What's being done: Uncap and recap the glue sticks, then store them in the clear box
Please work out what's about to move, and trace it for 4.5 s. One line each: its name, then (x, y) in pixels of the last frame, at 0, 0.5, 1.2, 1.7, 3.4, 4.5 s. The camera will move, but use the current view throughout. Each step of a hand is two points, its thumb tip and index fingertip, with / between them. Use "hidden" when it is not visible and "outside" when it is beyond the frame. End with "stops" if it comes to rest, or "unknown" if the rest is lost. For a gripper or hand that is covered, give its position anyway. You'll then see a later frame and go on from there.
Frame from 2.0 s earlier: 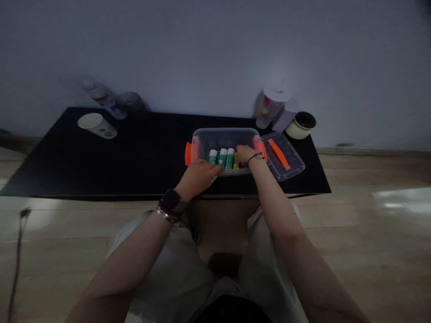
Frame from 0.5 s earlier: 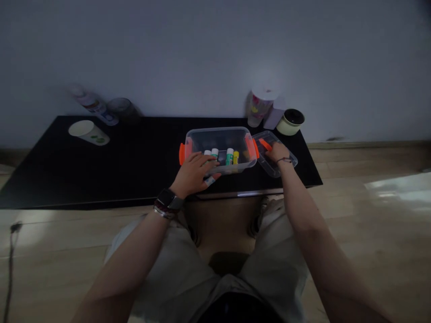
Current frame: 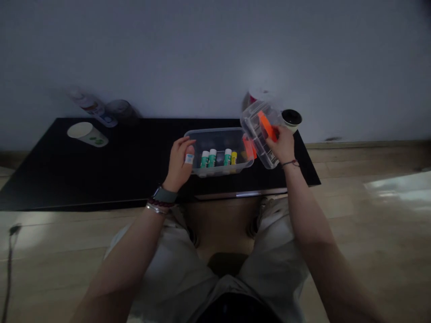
clear lid with orange handle: (264, 133) (232, 138) (219, 144) (218, 143) stops
left hand: (192, 148)/(197, 142) (178, 135)/(199, 136) (189, 142)/(187, 135) (191, 146)/(183, 133) stops
right hand: (268, 137)/(269, 128) (241, 144)/(235, 132) (245, 143)/(252, 135) (245, 138)/(244, 132) (240, 134)/(240, 126) (242, 136)/(246, 132)

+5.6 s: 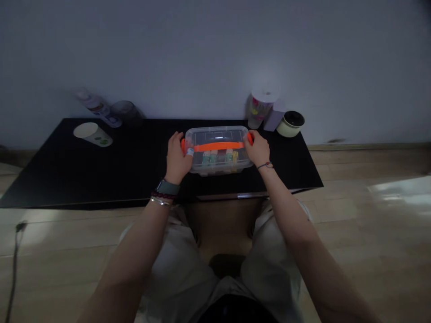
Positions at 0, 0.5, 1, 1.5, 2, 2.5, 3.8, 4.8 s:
pale cabinet drawer: (247, 196) (247, 196) (247, 196) (247, 196) (247, 196) (247, 196) (248, 196) (251, 207)
right hand: (245, 136)/(246, 132) (245, 137)/(247, 133) (245, 136)/(247, 133) (245, 136)/(247, 133) (245, 136)/(247, 133) (245, 136)/(246, 133) (244, 193)/(246, 195) unknown

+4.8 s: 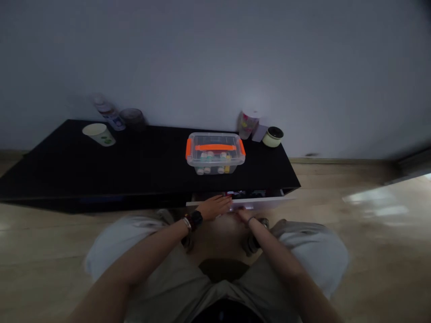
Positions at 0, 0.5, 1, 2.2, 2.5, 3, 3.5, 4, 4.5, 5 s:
clear plastic box with orange latches: (215, 155) (215, 155) (216, 155) hidden hidden hidden (220, 227) (219, 208) hidden hidden
clear lid with orange handle: (215, 148) (215, 148) (215, 148) hidden hidden hidden (220, 224) (219, 206) hidden hidden
pale cabinet drawer: (241, 202) (237, 211) (233, 222) (244, 238) (243, 237) (244, 236) (245, 235) (242, 215) (240, 200) (242, 198)
left hand: (220, 212)/(233, 205) (222, 220)/(231, 211) (223, 232)/(231, 228) (226, 256)/(232, 250) (226, 256)/(232, 251) (225, 258)/(231, 253) (225, 255)/(231, 243) (224, 224)/(224, 203) (210, 204)/(210, 185) (204, 194)/(209, 184)

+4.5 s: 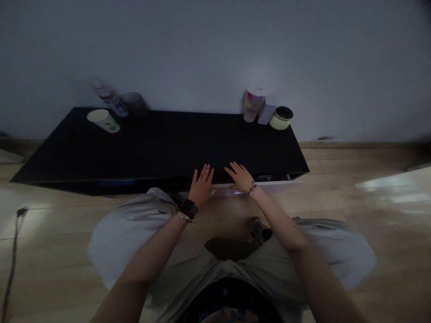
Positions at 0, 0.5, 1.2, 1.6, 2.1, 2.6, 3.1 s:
left hand: (213, 188)/(214, 170) (208, 179)/(212, 168) (205, 180)/(213, 168) (209, 182)/(215, 175) (159, 108)/(159, 87) (189, 131)/(189, 120) (190, 130)/(190, 118)
right hand: (230, 188)/(225, 169) (230, 178)/(226, 169) (230, 176)/(225, 168) (227, 190)/(225, 181) (263, 104)/(265, 82) (242, 137)/(243, 122) (244, 136)/(246, 121)

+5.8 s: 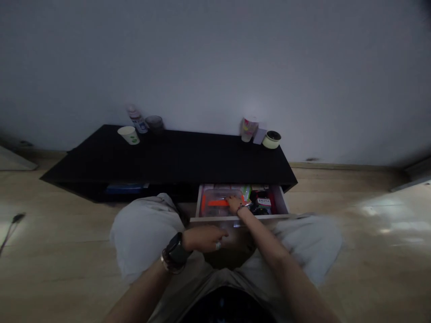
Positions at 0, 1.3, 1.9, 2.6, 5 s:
clear plastic box with orange latches: hidden (227, 187) (227, 156) (227, 152) (204, 147)
clear lid with orange handle: hidden (225, 180) (226, 147) (226, 144) (259, 154)

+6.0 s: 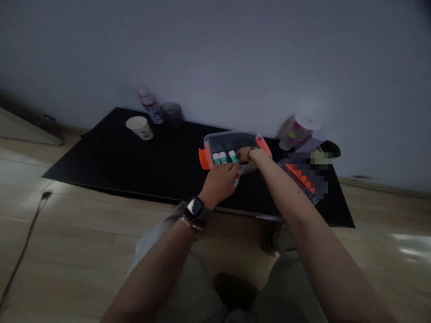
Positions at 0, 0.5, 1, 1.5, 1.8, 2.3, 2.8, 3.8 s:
green and white glue stick: (234, 158) (231, 158) (235, 147) (259, 170) (254, 194) (239, 212) (241, 185) (272, 173)
white glue stick cap: (232, 153) (228, 154) (230, 138) (275, 160) (262, 187) (329, 163) (266, 177) (265, 173)
left hand: (238, 174)/(240, 168) (231, 174)/(241, 167) (231, 171)/(240, 165) (246, 171)/(248, 160) (263, 188)/(261, 199) (262, 191)/(259, 220) (252, 180)/(249, 183) (261, 184)/(256, 183)

